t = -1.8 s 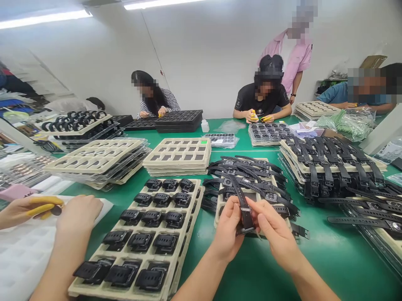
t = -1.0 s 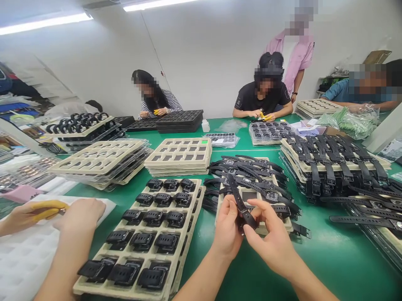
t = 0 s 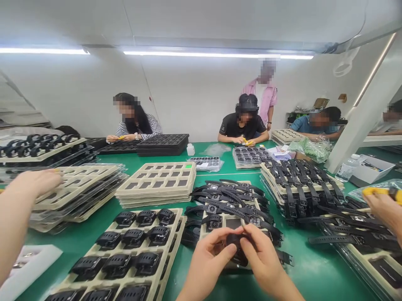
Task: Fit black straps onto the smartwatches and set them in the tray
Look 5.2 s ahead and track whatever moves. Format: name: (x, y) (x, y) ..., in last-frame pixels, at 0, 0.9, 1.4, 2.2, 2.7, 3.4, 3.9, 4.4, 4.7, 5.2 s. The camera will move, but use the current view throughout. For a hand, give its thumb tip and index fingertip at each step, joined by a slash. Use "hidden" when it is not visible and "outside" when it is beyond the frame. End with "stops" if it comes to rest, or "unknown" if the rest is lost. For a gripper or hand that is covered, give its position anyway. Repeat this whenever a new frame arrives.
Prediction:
black smartwatch with strap: (237, 247) (239, 252) (242, 255) (241, 251) (242, 248) (241, 249) (247, 250) (241, 253) (250, 255) (245, 259)
left hand: (239, 244)/(238, 234) (247, 256)/(244, 242) (245, 256)/(242, 242) (242, 248)/(236, 238) (240, 241)/(237, 235) (245, 245)/(244, 237) (244, 242)/(244, 233) (233, 250)/(240, 243) (238, 256)/(241, 261) (236, 263)/(242, 256)
right hand: (242, 239)/(234, 234) (249, 245)/(238, 237) (252, 241)/(245, 246) (250, 238)/(240, 238) (249, 235)/(243, 237) (247, 236)/(240, 240) (244, 239)/(234, 237) (235, 248)/(238, 243) (240, 248)/(243, 244) (241, 264)/(235, 241)

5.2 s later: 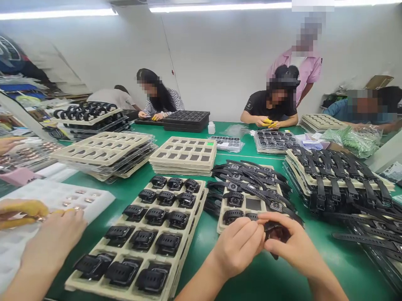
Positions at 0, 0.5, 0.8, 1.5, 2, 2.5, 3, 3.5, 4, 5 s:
black smartwatch with strap: (274, 236) (277, 223) (255, 202) stops
black smartwatch with strap: (275, 205) (275, 205) (276, 205) (277, 206) (269, 193) (256, 212) (279, 228) (270, 234) stops
left hand: (261, 237)/(269, 232) (249, 224)/(259, 222) (235, 213)/(243, 210) (239, 210)/(247, 209) (242, 208)/(250, 207) (256, 196)/(258, 202) (269, 226)/(270, 237) (275, 239)/(275, 224) (270, 231)/(270, 226) (271, 235)/(273, 227)
right hand: (264, 238)/(258, 218) (271, 215)/(270, 213) (255, 199)/(249, 198) (282, 214)/(282, 205) (303, 182)/(294, 185) (297, 229)/(294, 233) (292, 205)/(280, 206) (270, 215)/(272, 225) (273, 213)/(277, 230) (272, 222)/(267, 226)

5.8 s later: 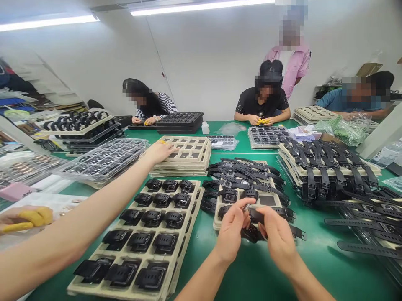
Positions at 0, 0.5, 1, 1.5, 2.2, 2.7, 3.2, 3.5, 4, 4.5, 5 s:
black smartwatch with strap: (254, 226) (255, 229) (257, 232) (257, 233) (266, 256) (271, 259) (274, 256) (272, 257) (260, 220) stops
left hand: (239, 205)/(253, 202) (248, 212)/(258, 205) (257, 219)/(264, 209) (256, 217)/(266, 211) (276, 230)/(279, 252) (276, 234)/(284, 260) (272, 229)/(281, 252) (270, 226)/(281, 251) (257, 222)/(263, 207) (257, 225)/(264, 224) (257, 224)/(263, 218)
right hand: (266, 212)/(249, 218) (259, 209)/(250, 222) (261, 209)/(251, 218) (261, 209)/(248, 202) (275, 199)/(270, 207) (283, 193)/(278, 198) (279, 194)/(275, 196) (276, 195)/(273, 197) (261, 210)/(254, 212) (266, 210)/(258, 212) (265, 212)/(250, 211)

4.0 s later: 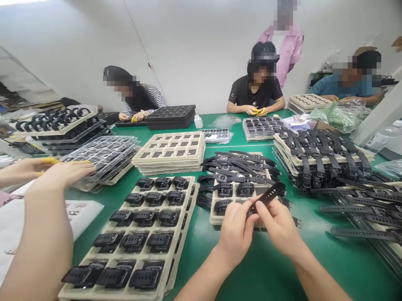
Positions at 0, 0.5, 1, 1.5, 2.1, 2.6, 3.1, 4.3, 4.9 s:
black smartwatch with strap: (255, 213) (258, 216) (256, 214) (243, 217) (248, 222) (253, 215) (253, 220) (258, 218) (259, 219)
left hand: (252, 215)/(258, 200) (252, 219)/(259, 218) (252, 218)/(258, 212) (230, 200)/(228, 196) (236, 212)/(246, 202) (254, 212)/(254, 204) (257, 217)/(259, 207) (257, 218)/(252, 207) (259, 224)/(257, 209)
right hand: (256, 204)/(249, 206) (261, 203)/(253, 206) (261, 205)/(245, 205) (248, 219)/(241, 203) (243, 222)/(239, 219) (256, 207)/(246, 206) (264, 213)/(251, 192) (271, 208)/(262, 212) (276, 208)/(265, 213)

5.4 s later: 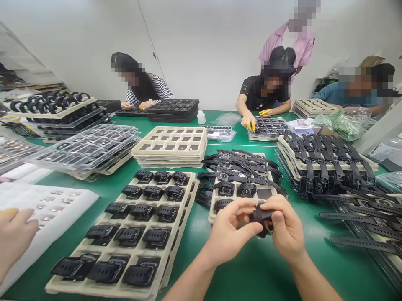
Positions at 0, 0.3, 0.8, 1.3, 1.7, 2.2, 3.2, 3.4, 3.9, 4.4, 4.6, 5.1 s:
black smartwatch with strap: (261, 221) (259, 222) (257, 221) (258, 218) (254, 218) (256, 218) (260, 223) (264, 228) (265, 223) (268, 190) stops
left hand: (262, 226)/(258, 207) (263, 221)/(256, 213) (261, 221)/(257, 210) (258, 219)/(254, 201) (256, 219)/(253, 209) (255, 217)/(256, 207) (250, 213)/(252, 217) (254, 217)/(253, 225) (251, 221)/(259, 224) (244, 212)/(254, 212) (233, 208)/(242, 206) (203, 198)/(209, 195)
right hand: (276, 213)/(260, 212) (268, 216)/(253, 210) (263, 213)/(253, 207) (262, 211)/(254, 201) (262, 211)/(256, 211) (257, 213)/(250, 204) (250, 208)/(250, 205) (252, 215)/(252, 211) (260, 213)/(260, 210) (263, 187)/(263, 185) (263, 195)/(261, 194) (236, 181)/(241, 178)

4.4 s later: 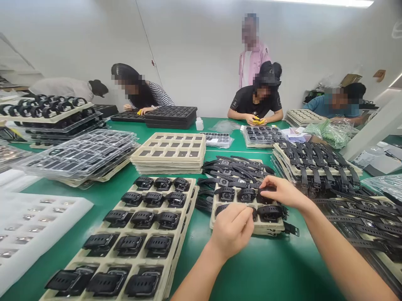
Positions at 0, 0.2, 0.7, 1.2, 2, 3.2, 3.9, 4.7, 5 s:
black smartwatch with strap: (223, 181) (223, 181) (223, 183) (202, 186) (257, 223) (264, 223) (267, 221) (255, 226) (257, 236)
left hand: (247, 215)/(257, 214) (238, 211)/(246, 209) (209, 202)/(214, 200) (199, 198)/(196, 183) (252, 193)/(250, 194) (262, 223)/(261, 215) (261, 225)/(264, 217) (245, 207)/(249, 201) (242, 210)/(249, 205)
right hand: (263, 192)/(262, 190) (262, 199)/(261, 198) (236, 187)/(241, 184) (240, 164)/(228, 172) unknown

